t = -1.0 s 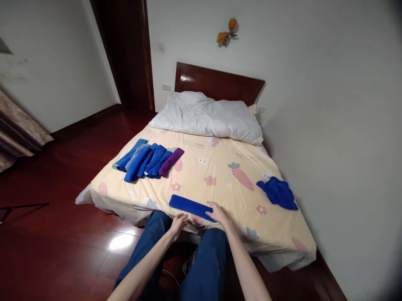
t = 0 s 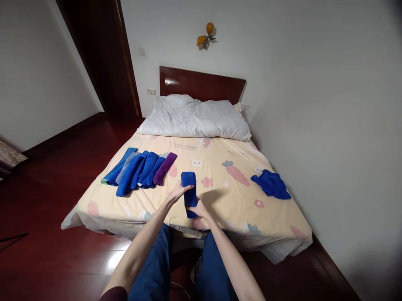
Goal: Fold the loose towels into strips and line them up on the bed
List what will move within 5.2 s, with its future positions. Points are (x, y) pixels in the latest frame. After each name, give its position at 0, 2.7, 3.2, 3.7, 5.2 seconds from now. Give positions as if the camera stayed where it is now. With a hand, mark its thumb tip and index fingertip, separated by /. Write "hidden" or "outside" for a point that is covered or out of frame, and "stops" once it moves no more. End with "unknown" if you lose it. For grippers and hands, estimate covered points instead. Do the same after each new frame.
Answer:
blue towel: (190, 194) (168, 166) stops
blue towel: (271, 184) (271, 184) (273, 180) (265, 203) (198, 254)
left hand: (194, 186)/(193, 185) (182, 190)/(188, 180) unknown

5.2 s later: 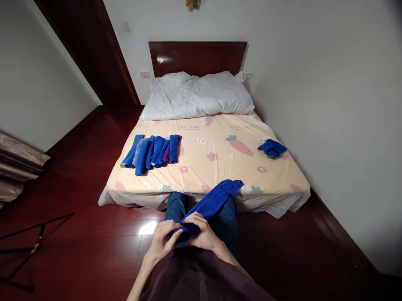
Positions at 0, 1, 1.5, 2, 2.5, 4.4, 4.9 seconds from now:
blue towel: (209, 205) (117, 250) (138, 239) (155, 204) (203, 164) (233, 163) (232, 133)
right hand: (182, 242)/(183, 224) (192, 241)/(188, 238) (200, 232)/(194, 232) (244, 180)/(243, 180) (300, 153)/(298, 152) (289, 152)/(291, 154) (288, 151)/(286, 147)

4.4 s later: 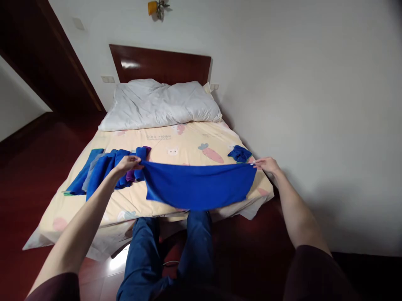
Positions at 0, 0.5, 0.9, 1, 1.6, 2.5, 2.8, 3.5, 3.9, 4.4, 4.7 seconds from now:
blue towel: (199, 185) (196, 151) (194, 175) (195, 175) (196, 180) (192, 180) (191, 180) (193, 179) (190, 182) stops
left hand: (144, 159)/(139, 161) (144, 153)/(144, 153) (148, 186)/(149, 186) (149, 186)/(149, 186) (145, 202)/(148, 201) (186, 185)/(185, 177) (175, 183)/(170, 176) (184, 179)/(180, 171) (196, 172)/(195, 166) (170, 167)/(164, 161) (168, 167)/(162, 161)
right hand: (252, 162)/(254, 164) (251, 160)/(249, 157) (236, 184)/(237, 185) unknown

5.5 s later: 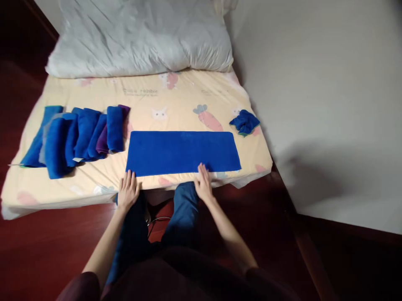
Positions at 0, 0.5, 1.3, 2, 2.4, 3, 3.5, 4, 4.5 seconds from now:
blue towel: (183, 152) (183, 152) (185, 152) (184, 153) (184, 152) (184, 152) (184, 155) (175, 135) (153, 161)
left hand: (141, 182)/(135, 171) (127, 206)/(118, 201) (157, 150)/(158, 152) (188, 135)/(188, 133) (189, 129)/(188, 126) (187, 127)/(188, 126) (185, 110)/(182, 106) (107, 92)/(109, 85) (34, 137)/(49, 121)
right hand: (197, 176)/(198, 165) (191, 187)/(190, 183) (189, 169)/(186, 169) (190, 171)/(186, 168) (190, 171)/(185, 169) (188, 173)/(185, 173) (215, 173)/(214, 171) (238, 129)/(243, 122) (218, 162)/(228, 145)

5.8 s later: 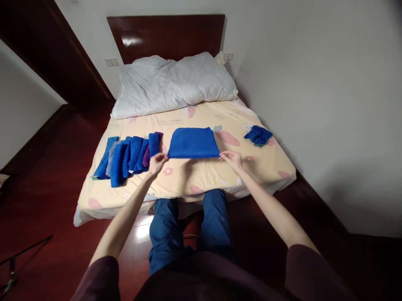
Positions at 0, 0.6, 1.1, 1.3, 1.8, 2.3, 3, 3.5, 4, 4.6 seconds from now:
blue towel: (193, 143) (193, 162) (194, 166) (194, 166) (194, 169) (194, 168) (194, 164) (194, 162) (193, 164) (194, 166)
left hand: (169, 157)/(167, 156) (173, 179)/(171, 177) (173, 184)/(171, 181) (176, 172)/(172, 171) (178, 146)/(177, 148) (177, 144)/(177, 145) (190, 153)/(188, 147) (195, 162)/(194, 155) (183, 187)/(184, 177) (175, 190)/(177, 183)
right hand: (220, 155)/(221, 155) (215, 177)/(219, 178) (216, 182)/(219, 182) (213, 172)/(216, 172) (204, 146)/(207, 147) (209, 144)/(209, 146) (199, 151)/(200, 145) (196, 158)/(196, 151) (202, 184)/(201, 175) (214, 187)/(211, 181)

